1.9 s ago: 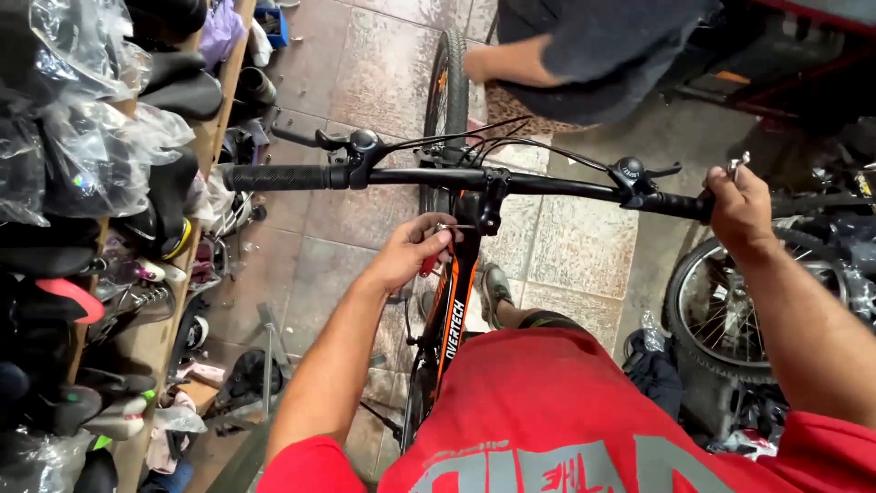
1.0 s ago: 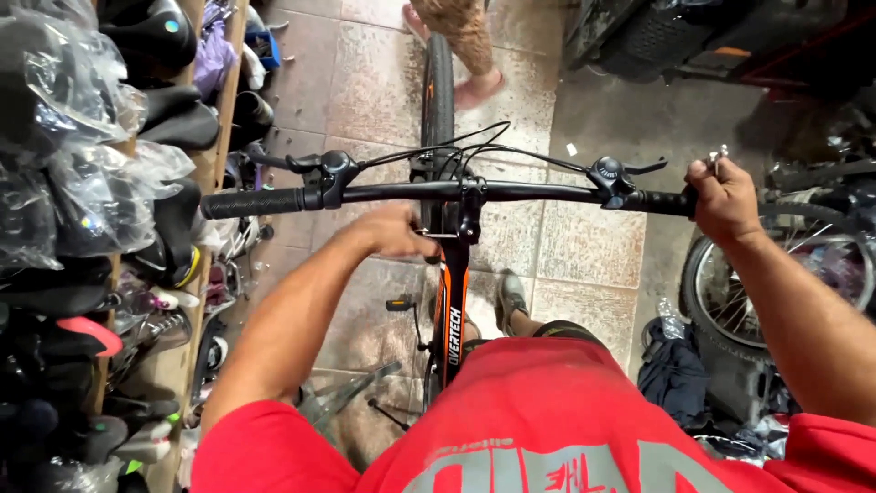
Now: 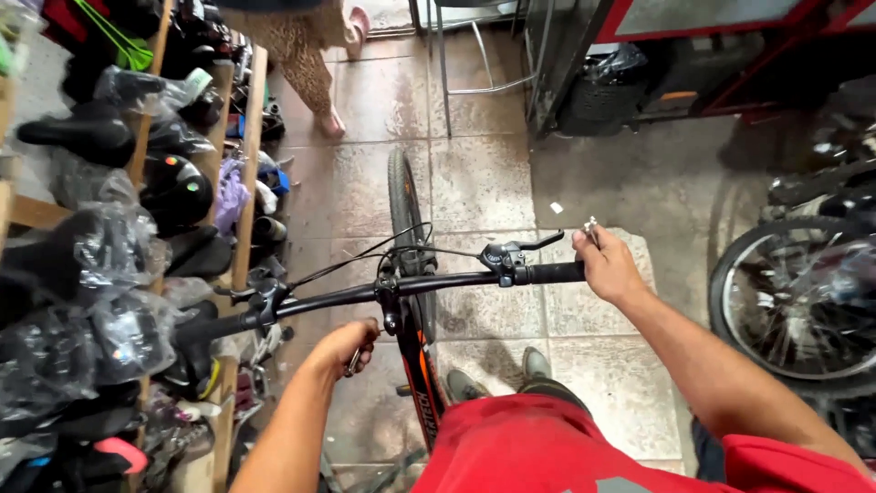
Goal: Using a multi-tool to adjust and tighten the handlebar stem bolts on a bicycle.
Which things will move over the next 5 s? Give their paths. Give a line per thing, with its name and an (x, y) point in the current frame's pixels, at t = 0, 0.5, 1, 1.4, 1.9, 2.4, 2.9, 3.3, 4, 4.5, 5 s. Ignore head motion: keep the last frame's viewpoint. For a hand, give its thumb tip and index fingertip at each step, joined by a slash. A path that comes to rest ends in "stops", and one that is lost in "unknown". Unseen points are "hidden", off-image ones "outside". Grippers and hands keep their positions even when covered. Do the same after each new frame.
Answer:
black and orange bicycle: (420, 383) (386, 396) (383, 372) (395, 357) (388, 362) (400, 387) (424, 417) (443, 440) (440, 474) stops
folding hex key multi-tool: (356, 359) (345, 313) (331, 302) (315, 287) (318, 282) (314, 342) (456, 343) (454, 348) (438, 365) (442, 367) (438, 354)
bunch of silver wrenches: (591, 230) (578, 217) (578, 185) (622, 154) (586, 170) (543, 206) (531, 218) (507, 219) (367, 349) (370, 345) (370, 340)
left hand: (381, 328)/(373, 344) (357, 295)/(356, 317) (341, 285)/(334, 299) (317, 287)/(323, 278) (326, 284)/(325, 277) (316, 331)/(325, 330) (443, 327)/(415, 332) (447, 335)/(433, 342) (429, 354)/(421, 358) (430, 359)/(424, 362) (426, 352)/(423, 350)
right hand: (579, 233)/(578, 250) (562, 224)/(569, 245) (564, 194)/(569, 209) (616, 192)/(603, 172) (582, 203)/(575, 191) (533, 218)/(550, 236) (535, 229)/(554, 236) (513, 230)/(516, 219) (376, 352)/(364, 338) (385, 349)/(369, 334) (385, 344)/(370, 326)

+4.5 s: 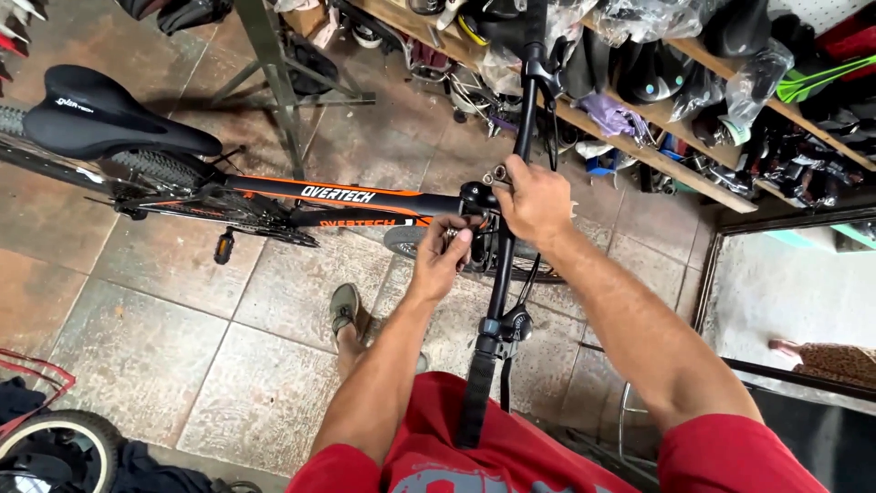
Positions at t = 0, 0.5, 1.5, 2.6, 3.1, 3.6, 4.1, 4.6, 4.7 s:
black and orange bicycle: (339, 194) (341, 197) (340, 201) (385, 198) (403, 209) (347, 180) (345, 184) (363, 196) (364, 199)
folding hex key multi-tool: (450, 240) (459, 241) (469, 240) (443, 220) (437, 225) (448, 219) (451, 226) (424, 225) (417, 224)
bunch of silver wrenches: (500, 178) (505, 180) (495, 174) (506, 173) (480, 164) (496, 170) (502, 189) (473, 181) (463, 179)
left hand: (466, 231)/(463, 223) (470, 230)/(468, 227) (484, 216)/(480, 227) (440, 230)/(425, 224) (434, 238)/(415, 232) (472, 209)/(464, 233) (488, 226)/(472, 241) (435, 230)/(421, 224) (423, 238)/(412, 229)
right hand: (488, 190)/(510, 182) (493, 192)/(518, 185) (491, 181)/(507, 165) (503, 181)/(516, 174) (483, 178)/(496, 170) (489, 180)/(502, 165) (497, 188)/(509, 184) (470, 180)/(484, 173) (463, 184)/(478, 176)

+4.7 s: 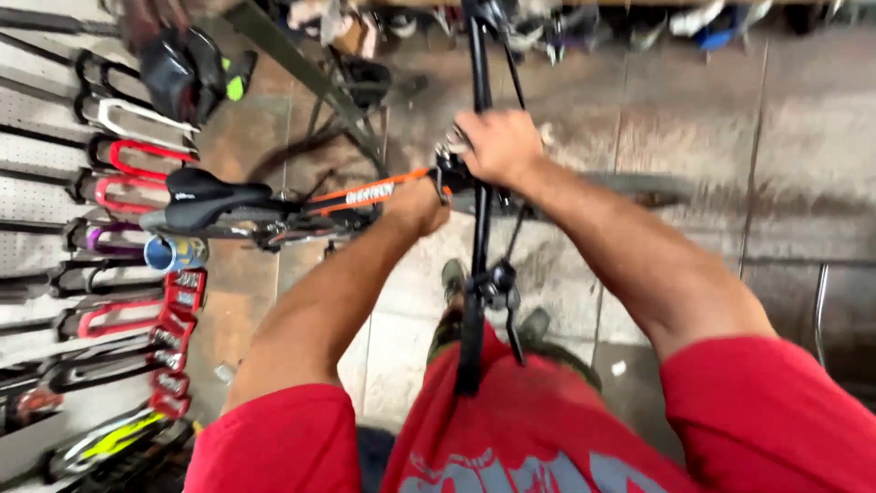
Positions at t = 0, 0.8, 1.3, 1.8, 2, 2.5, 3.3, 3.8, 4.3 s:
black and orange bicycle: (370, 193) (365, 207) (341, 199) (335, 187) (328, 185) (350, 175) stops
folding hex key multi-tool: (441, 196) (419, 164) (404, 142) (429, 101) (428, 112) (413, 141) (411, 126) (407, 125) (416, 115)
bunch of silver wrenches: (454, 142) (440, 136) (442, 104) (469, 92) (465, 106) (452, 135) (445, 126) stops
left hand: (447, 207)/(440, 202) (415, 212)/(417, 200) (433, 143)/(424, 125) (458, 107)/(448, 105) (453, 117)/(445, 126) (428, 162)/(437, 150) (431, 153)/(431, 145) (428, 152)/(428, 142) (428, 151)/(426, 137)
right hand: (454, 147)/(469, 133) (442, 146)/(454, 134) (443, 114)/(459, 108) (452, 100)/(463, 108) (451, 109)/(468, 121) (464, 139)/(453, 119) (454, 129)/(449, 115) stops

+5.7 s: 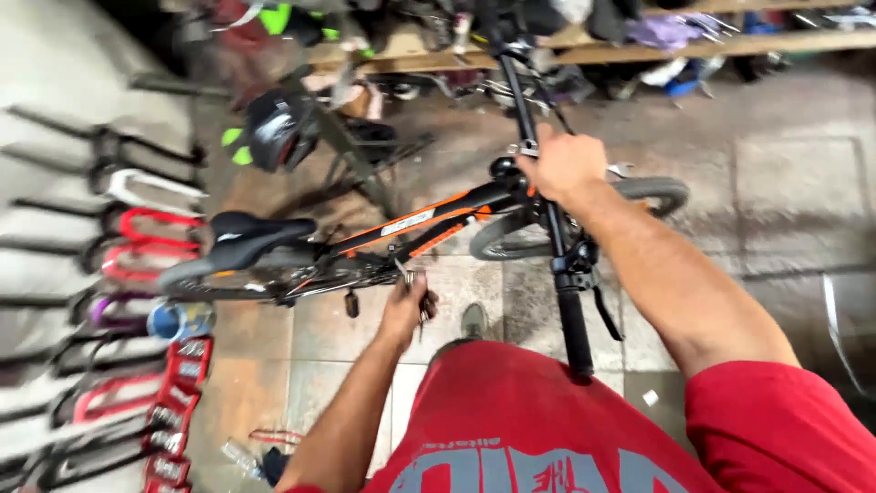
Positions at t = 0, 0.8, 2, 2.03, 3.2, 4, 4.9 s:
black and orange bicycle: (408, 222) (419, 233) (402, 239) (402, 240) (403, 253) (402, 223) (388, 212)
folding hex key multi-tool: (419, 294) (365, 422) (218, 345) (200, 334) (178, 261) (243, 231) (309, 263)
bunch of silver wrenches: (527, 151) (533, 178) (504, 183) (502, 185) (525, 350) (517, 286) (478, 292)
left hand: (423, 278)/(424, 284) (367, 402)/(382, 403) (213, 317)/(222, 335) (199, 309)/(205, 330) (208, 258)/(194, 253) (257, 229)/(241, 229) (315, 272)/(322, 261)
right hand: (517, 165)/(546, 154) (517, 180)/(552, 168) (484, 191)/(516, 175) (483, 194)/(516, 180) (507, 334)/(535, 337) (476, 297)/(523, 260) (452, 285)/(484, 270)

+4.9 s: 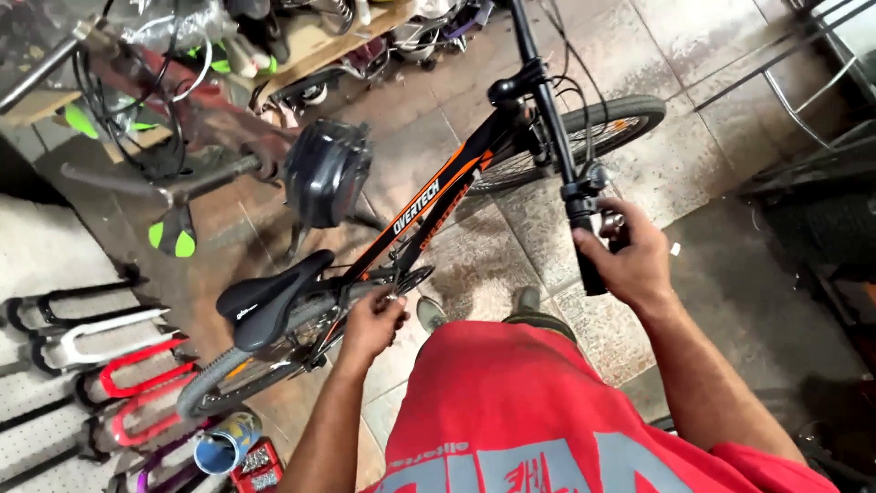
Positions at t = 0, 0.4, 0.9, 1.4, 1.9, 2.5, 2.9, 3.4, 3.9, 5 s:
folding hex key multi-tool: (390, 299) (506, 265) (753, 243) (768, 189) (753, 114) (749, 72) (742, 89) (751, 85) (731, 77) (758, 116)
bunch of silver wrenches: (610, 223) (672, 214) (762, 275) (689, 191) (661, 146) (717, 78) (693, 79) (703, 80) (686, 80) (712, 113)
left hand: (405, 302)/(398, 289) (508, 252)/(497, 235) (737, 225)/(719, 211) (696, 192)/(717, 202) (681, 167)/(684, 173) (763, 59)/(737, 61) (725, 66)/(721, 86) (734, 66)/(739, 85) (717, 58)/(718, 77) (738, 103)/(740, 135)
right hand: (578, 231)/(602, 200) (645, 240)/(642, 208) (730, 255)/(717, 259) (744, 186)/(708, 171) (738, 129)/(702, 120) (767, 80)/(712, 71) (767, 96)/(721, 88) (752, 95)/(736, 77) (732, 93)/(718, 70) (773, 119)/(743, 130)

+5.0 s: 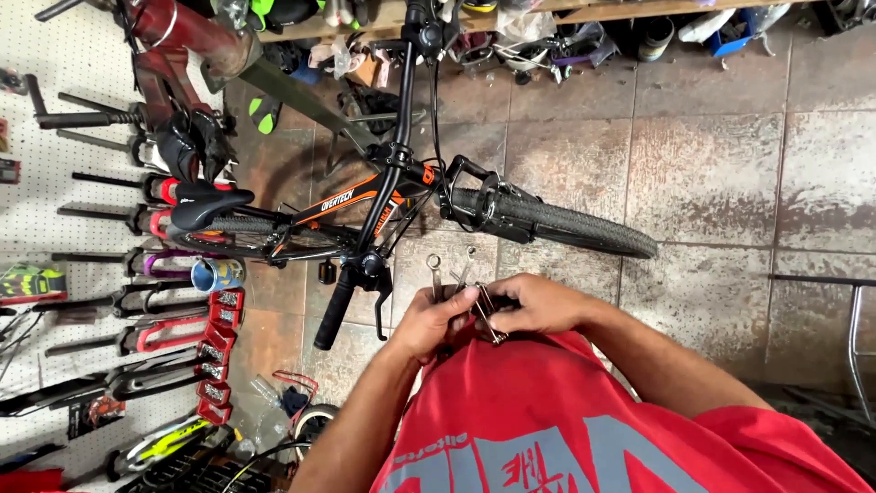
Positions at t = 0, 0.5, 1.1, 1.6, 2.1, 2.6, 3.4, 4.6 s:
folding hex key multi-tool: (490, 310) (488, 313) (486, 304) (489, 303) (493, 294) (495, 296) (494, 305) (471, 231)
bunch of silver wrenches: (449, 281) (452, 278) (446, 272) (456, 273) (446, 265) (452, 251) (468, 261) (332, 263)
left hand: (476, 288)/(462, 313) (475, 280)/(472, 310) (466, 275)/(450, 315) (469, 271)/(449, 319) (467, 270)/(465, 289) (479, 266)/(479, 261) (484, 292)/(494, 286) (360, 264)/(361, 260)
right hand: (488, 320)/(480, 312) (493, 324)/(492, 308) (499, 300)/(484, 255) (486, 260)/(484, 248) (483, 262)/(478, 262) (494, 260)/(485, 258) (491, 280)/(477, 270) (452, 217)/(454, 206)

